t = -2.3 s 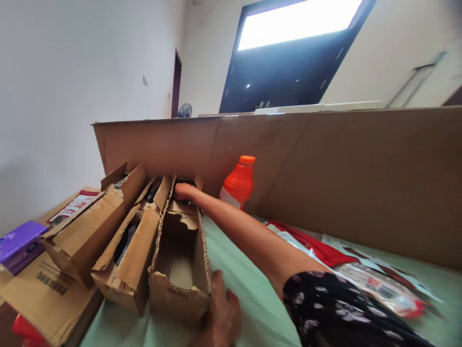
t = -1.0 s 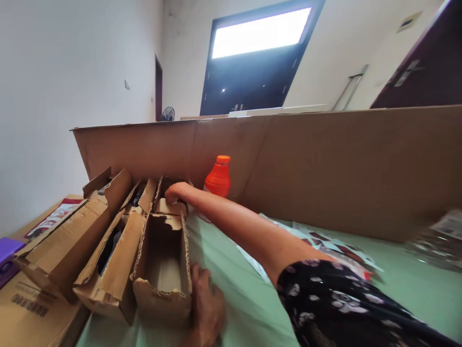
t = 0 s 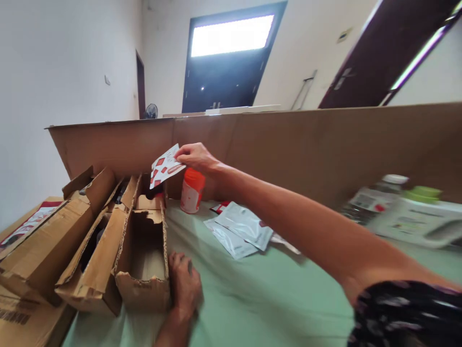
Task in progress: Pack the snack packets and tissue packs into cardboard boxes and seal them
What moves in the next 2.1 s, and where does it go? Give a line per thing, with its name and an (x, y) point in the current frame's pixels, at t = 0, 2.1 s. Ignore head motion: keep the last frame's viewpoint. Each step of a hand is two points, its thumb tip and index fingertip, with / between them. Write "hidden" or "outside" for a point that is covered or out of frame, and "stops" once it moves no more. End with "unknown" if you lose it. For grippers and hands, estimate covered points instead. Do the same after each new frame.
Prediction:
white snack packet with brown squares: (166, 166) (242, 251)

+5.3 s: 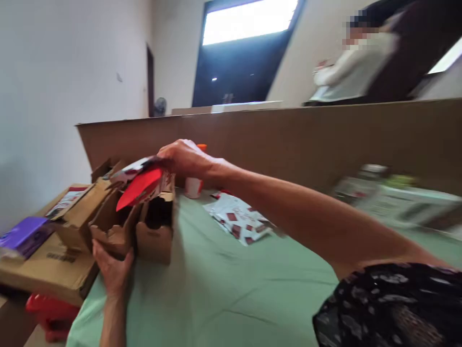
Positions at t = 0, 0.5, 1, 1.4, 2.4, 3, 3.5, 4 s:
bunch of red and silver snack packets: (141, 181) (266, 203) stops
silver and brown snack packets: (138, 179) (138, 179) (139, 184) (140, 186) (140, 167) (235, 196) stops
left hand: (132, 247)/(95, 239) (131, 248)/(95, 242) (129, 253)/(98, 247) (130, 253)/(98, 249) (129, 250)/(96, 247) (130, 248)/(96, 244) (130, 252)/(98, 248) (131, 252)/(100, 248)
right hand: (165, 166)/(165, 172) (252, 177)/(242, 179) unknown

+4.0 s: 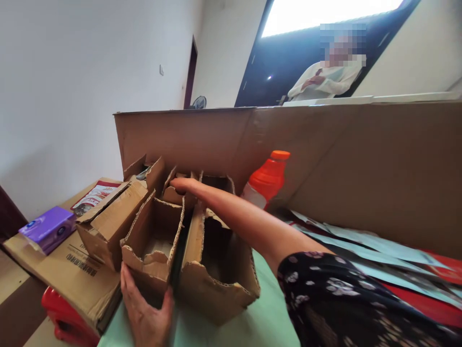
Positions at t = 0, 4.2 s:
left hand: (161, 280)/(121, 265) (143, 187)/(134, 182)

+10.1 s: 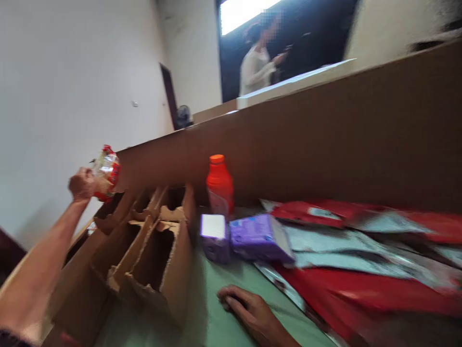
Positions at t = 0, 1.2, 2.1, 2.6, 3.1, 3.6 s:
clear and red snack bag: (106, 173) (306, 211) stops
left hand: (95, 170)/(89, 171) (232, 220)/(218, 214) (91, 268)/(84, 266) outside/(122, 337) (231, 318)/(221, 290) outside
right hand: (221, 296)/(216, 300) (210, 295)/(207, 297) (223, 311)/(217, 308) (212, 288)/(210, 295) outside outside/(268, 342)

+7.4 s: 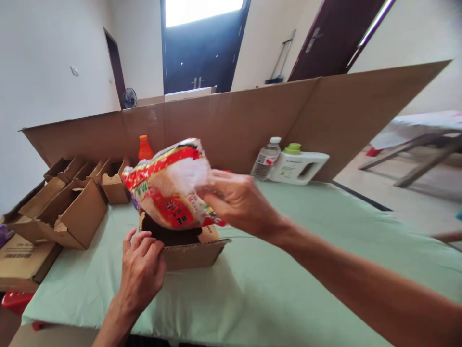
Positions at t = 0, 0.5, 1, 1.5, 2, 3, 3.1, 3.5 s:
open brown cardboard box with torn edges: (184, 246) (192, 249) (195, 245) (197, 240) (200, 236) (205, 234) (204, 233) (206, 239)
clear and red snack bag: (172, 188) (173, 226) (179, 239) (187, 237) (192, 227) (202, 224) stops
left hand: (157, 251)/(166, 249) (154, 249)/(160, 244) (158, 254)/(166, 252) (161, 251)/(168, 248) (159, 236)/(160, 223) (162, 238)/(164, 224) (163, 235)/(165, 220) (167, 249)/(170, 234)
right hand: (205, 191)/(214, 208) (196, 220)/(196, 228) (196, 236)/(197, 239) (205, 236)/(199, 237) (213, 223)/(200, 222) (215, 204)/(207, 209) (219, 204)/(207, 213) (222, 214)/(209, 218)

